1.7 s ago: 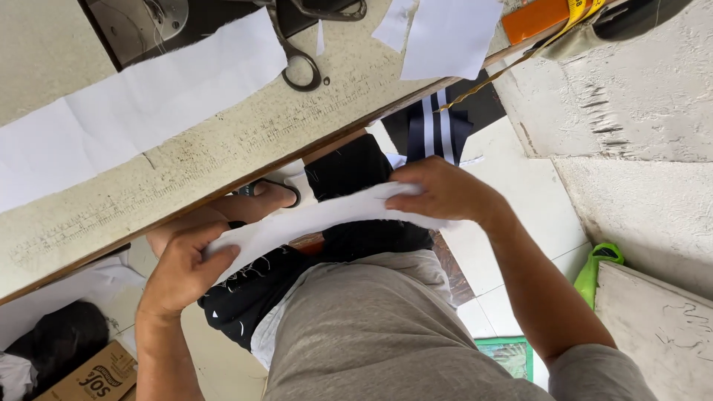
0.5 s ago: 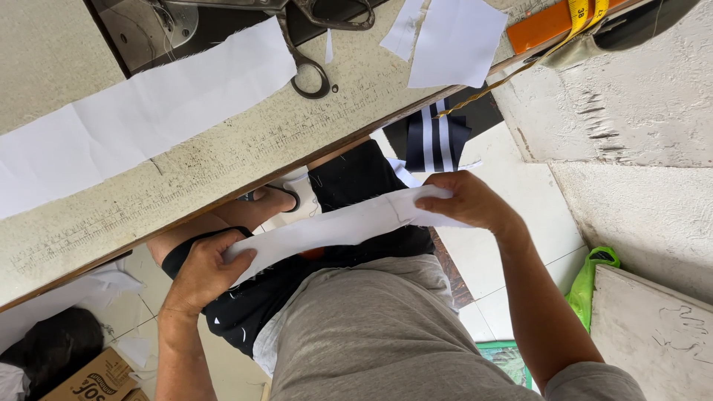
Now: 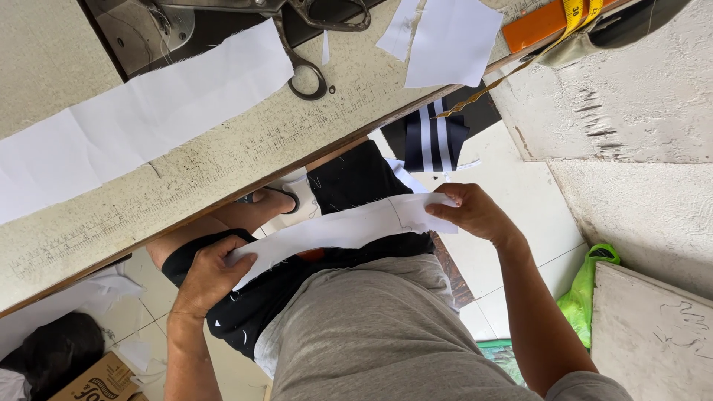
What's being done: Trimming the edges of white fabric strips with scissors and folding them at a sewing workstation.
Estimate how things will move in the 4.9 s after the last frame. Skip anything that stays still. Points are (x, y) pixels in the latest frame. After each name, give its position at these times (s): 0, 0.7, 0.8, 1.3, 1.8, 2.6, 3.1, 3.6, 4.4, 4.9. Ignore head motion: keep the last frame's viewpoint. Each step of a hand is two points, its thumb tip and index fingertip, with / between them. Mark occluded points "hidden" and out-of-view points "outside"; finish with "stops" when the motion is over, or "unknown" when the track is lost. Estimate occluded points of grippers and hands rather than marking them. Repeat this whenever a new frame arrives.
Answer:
white fabric strip with dark thread: (340, 228) (338, 230) (338, 231) (339, 224) (271, 168) (89, 143) (77, 141) (74, 138) (176, 98) (213, 84)
left hand: (251, 261)/(252, 260) (247, 257)/(247, 253) (246, 257)/(246, 252) (238, 252)/(235, 246) outside outside outside outside outside outside
right hand: (429, 212)/(426, 205) (436, 208)/(433, 199) (437, 208)/(434, 200) (439, 199)/(440, 193) (420, 109)/(436, 101) (278, 6)/(280, 10) (271, 53)/(279, 58) (265, 55)/(275, 61) (359, 22)/(342, 10) (400, 7)/outside

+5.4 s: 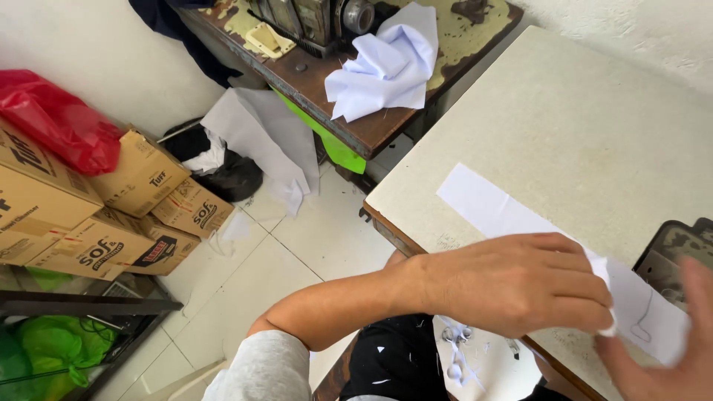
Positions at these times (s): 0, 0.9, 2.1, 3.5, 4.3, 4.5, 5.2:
white fabric strip with dark thread: (624, 299) (601, 234) (625, 292) stops
long white fabric scrap: hidden outside (391, 295) (397, 346) stops
wide white fabric scrap: (379, 69) (379, 69) (379, 69) (416, 164) (444, 257) (449, 273) (417, 112)
left hand: (573, 288)/(596, 313) outside/(384, 0) (331, 198)/(325, 217) (523, 46)/(517, 46) (369, 186)/(371, 193) (360, 230)/(371, 230) unknown

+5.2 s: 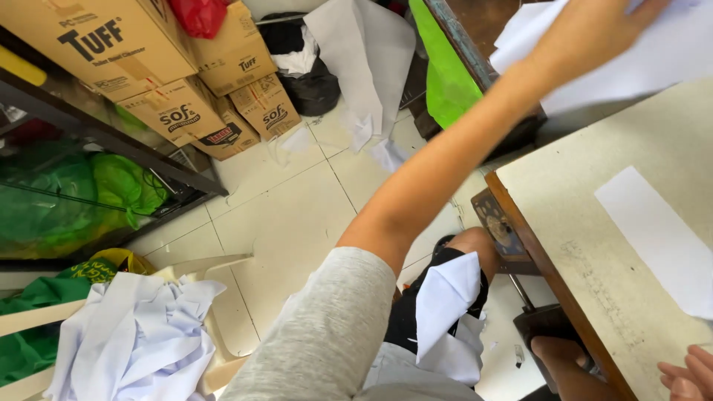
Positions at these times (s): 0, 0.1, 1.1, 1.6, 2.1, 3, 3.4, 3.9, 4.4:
long white fabric scrap: (449, 312) (449, 312) (581, 349) (575, 52) (548, 80) stops
wide white fabric scrap: (601, 79) (601, 58) (662, 51) stops
right hand: outside/(686, 365) (650, 394)/(648, 364) outside outside outside outside outside outside outside

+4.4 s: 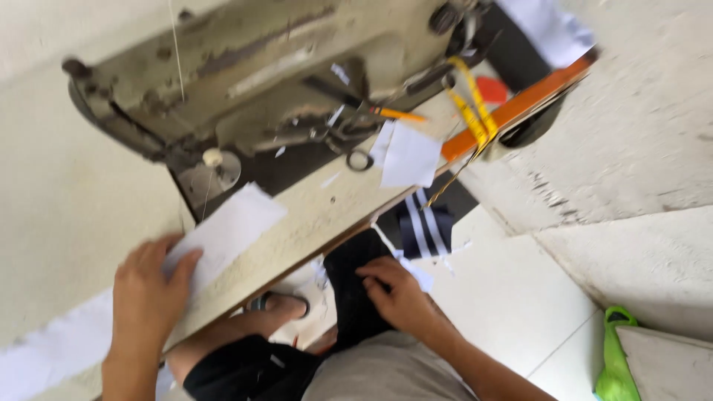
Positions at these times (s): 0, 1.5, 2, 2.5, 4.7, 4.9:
white fabric strip with dark thread: (139, 295) (177, 262) (144, 234) (157, 233) (115, 346) (182, 276)
tapered white fabric strip: hidden hidden hidden hidden (165, 310) (195, 266)
left hand: (196, 250)/(176, 237) (69, 200)/(12, 184) unknown
right hand: (367, 277)/(356, 269) (273, 325)/(276, 321) (245, 292)/(242, 300) (267, 292)/(277, 288) unknown

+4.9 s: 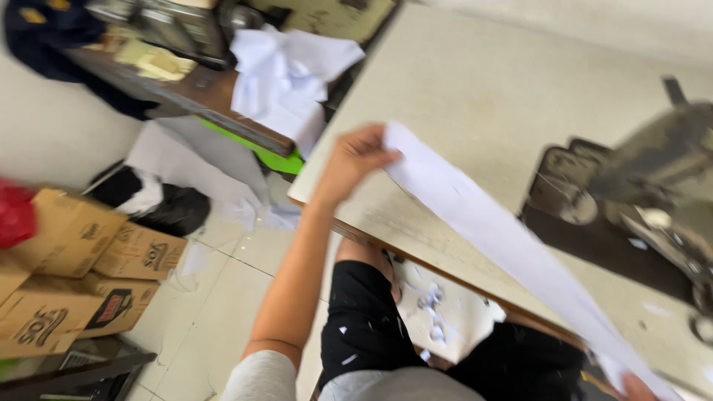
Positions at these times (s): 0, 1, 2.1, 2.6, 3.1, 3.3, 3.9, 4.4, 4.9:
white fabric strip with dark thread: (524, 254) (439, 208) hidden hidden (683, 391) (559, 350) (579, 353) (560, 352) (483, 288)
tapered white fabric strip: (524, 254) (448, 205) (446, 212) (457, 220) (445, 188) (460, 178) (464, 203) (490, 195) (490, 195)
left hand: (400, 154)/(399, 138) (299, 182)/(333, 175) (339, 147)/(339, 142) (489, 241)/(496, 243) (492, 152)/(485, 131) (497, 123)/(494, 107) (415, 176)/(397, 160) (527, 353)/(504, 353) (409, 271)/(407, 269)
right hand: (590, 354)/(611, 393) (594, 264)/(575, 239) unknown

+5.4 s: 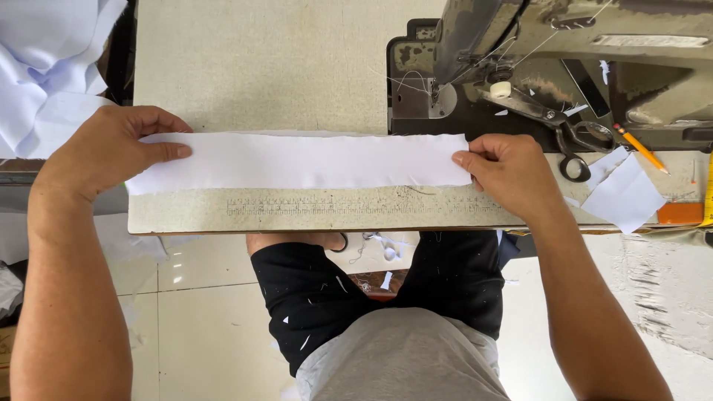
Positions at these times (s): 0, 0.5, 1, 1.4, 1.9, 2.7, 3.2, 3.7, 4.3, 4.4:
white fabric strip with dark thread: (301, 162) (307, 162) (467, 160) (358, 177) (297, 165) (376, 145) (379, 143) (356, 152) (319, 157) (319, 157)
left hand: (182, 151)/(188, 142) (162, 155)/(157, 143) (382, 180)/(431, 156) (266, 217)/(266, 210) (173, 161)/(188, 149) (164, 159)/(166, 139) (165, 164)/(167, 138) (205, 163)/(159, 138) (345, 332)/(324, 296) (348, 333)/(335, 307)
right hand: (458, 155)/(465, 174) (471, 158)/(474, 167) (442, 167)/(471, 115) (486, 147)/(487, 139) (450, 153)/(454, 165) (497, 137)/(511, 156) (508, 131)/(513, 135) unknown

